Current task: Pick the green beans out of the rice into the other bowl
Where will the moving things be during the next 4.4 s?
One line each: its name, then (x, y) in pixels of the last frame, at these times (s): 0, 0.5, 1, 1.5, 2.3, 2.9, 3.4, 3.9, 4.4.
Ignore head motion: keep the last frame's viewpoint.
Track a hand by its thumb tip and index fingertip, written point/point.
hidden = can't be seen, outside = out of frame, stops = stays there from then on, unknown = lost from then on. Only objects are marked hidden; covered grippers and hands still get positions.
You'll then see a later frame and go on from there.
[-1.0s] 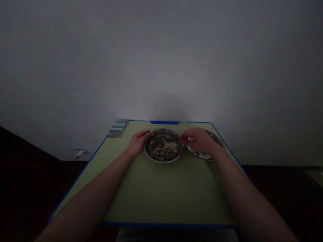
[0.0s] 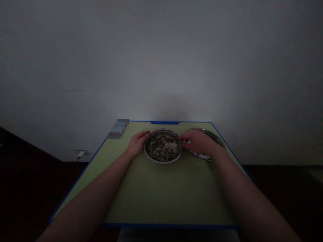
small green bean: hidden hidden (167, 152) (175, 147) (197, 143) hidden hidden hidden hidden
right hand: (182, 145)/(177, 141) (172, 152)/(167, 151) (169, 152)/(168, 152) (177, 147)/(176, 148) (197, 143)/(197, 144) (200, 144)/(198, 144) (188, 146)/(186, 147) (169, 153)/(167, 153) (169, 153)/(167, 153)

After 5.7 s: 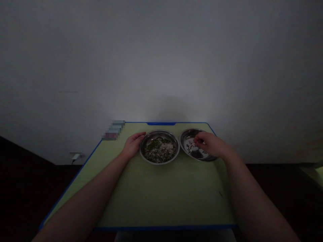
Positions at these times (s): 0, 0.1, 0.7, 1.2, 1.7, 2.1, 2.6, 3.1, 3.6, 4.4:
small green bean: hidden hidden hidden hidden (164, 153) (166, 150) (186, 142) (192, 141) hidden hidden
right hand: (196, 143)/(196, 145) (196, 144)/(196, 145) (188, 144)/(187, 145) (169, 153)/(167, 153) (167, 153)/(165, 154) (170, 150)/(167, 151) (188, 142)/(187, 142) (193, 142)/(191, 142) (188, 142)/(187, 141) (167, 152)/(163, 151)

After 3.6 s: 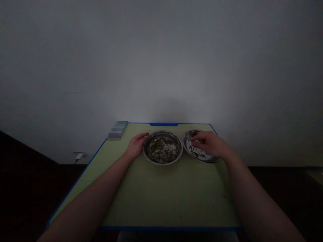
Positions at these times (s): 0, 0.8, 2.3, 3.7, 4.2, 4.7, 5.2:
small green bean: hidden hidden (167, 154) (170, 148) (197, 140) hidden hidden
right hand: (191, 143)/(190, 142) (169, 152)/(165, 152) (169, 154)/(167, 153) (174, 149)/(171, 150) (198, 141)/(200, 145) (193, 143)/(192, 144) (170, 152)/(168, 153)

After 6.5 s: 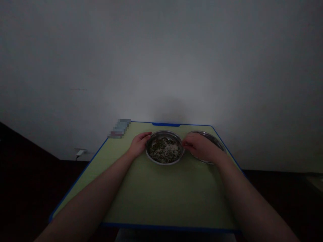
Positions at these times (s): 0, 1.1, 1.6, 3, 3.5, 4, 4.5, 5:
small green bean: hidden hidden hidden (171, 150) (170, 149) (189, 146) (201, 142) hidden
right hand: (186, 147)/(183, 148) (202, 141)/(199, 141) (174, 151)/(170, 152) (176, 152)/(173, 153) (175, 150)/(172, 152) (190, 146)/(190, 147) (202, 143)/(201, 143) (199, 144)/(198, 144)

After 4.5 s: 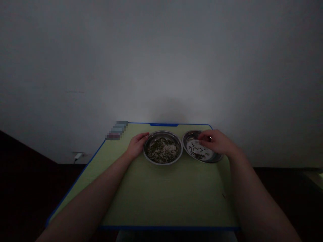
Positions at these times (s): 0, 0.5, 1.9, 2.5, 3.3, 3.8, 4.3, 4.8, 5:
small green bean: hidden hidden hidden (167, 149) (186, 144) (199, 144) hidden hidden hidden
right hand: (200, 142)/(198, 142) (196, 143)/(195, 143) (172, 154)/(170, 154) (173, 150)/(168, 152) (188, 144)/(189, 146) (200, 144)/(198, 144) (196, 144)/(194, 144) (171, 157)/(168, 157) (169, 158)/(169, 155)

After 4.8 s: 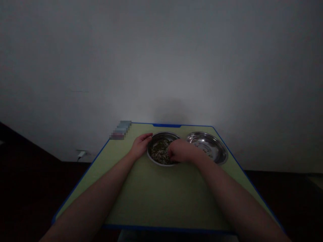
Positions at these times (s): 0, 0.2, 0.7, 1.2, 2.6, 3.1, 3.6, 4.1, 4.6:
right hand: (173, 158)/(171, 158) (172, 159)/(171, 155) (175, 155)/(171, 156) (173, 154)/(172, 154) (196, 143)/(197, 145) (170, 160)/(172, 154) (173, 157)/(172, 156) (176, 154)/(171, 156) (175, 154)/(174, 155)

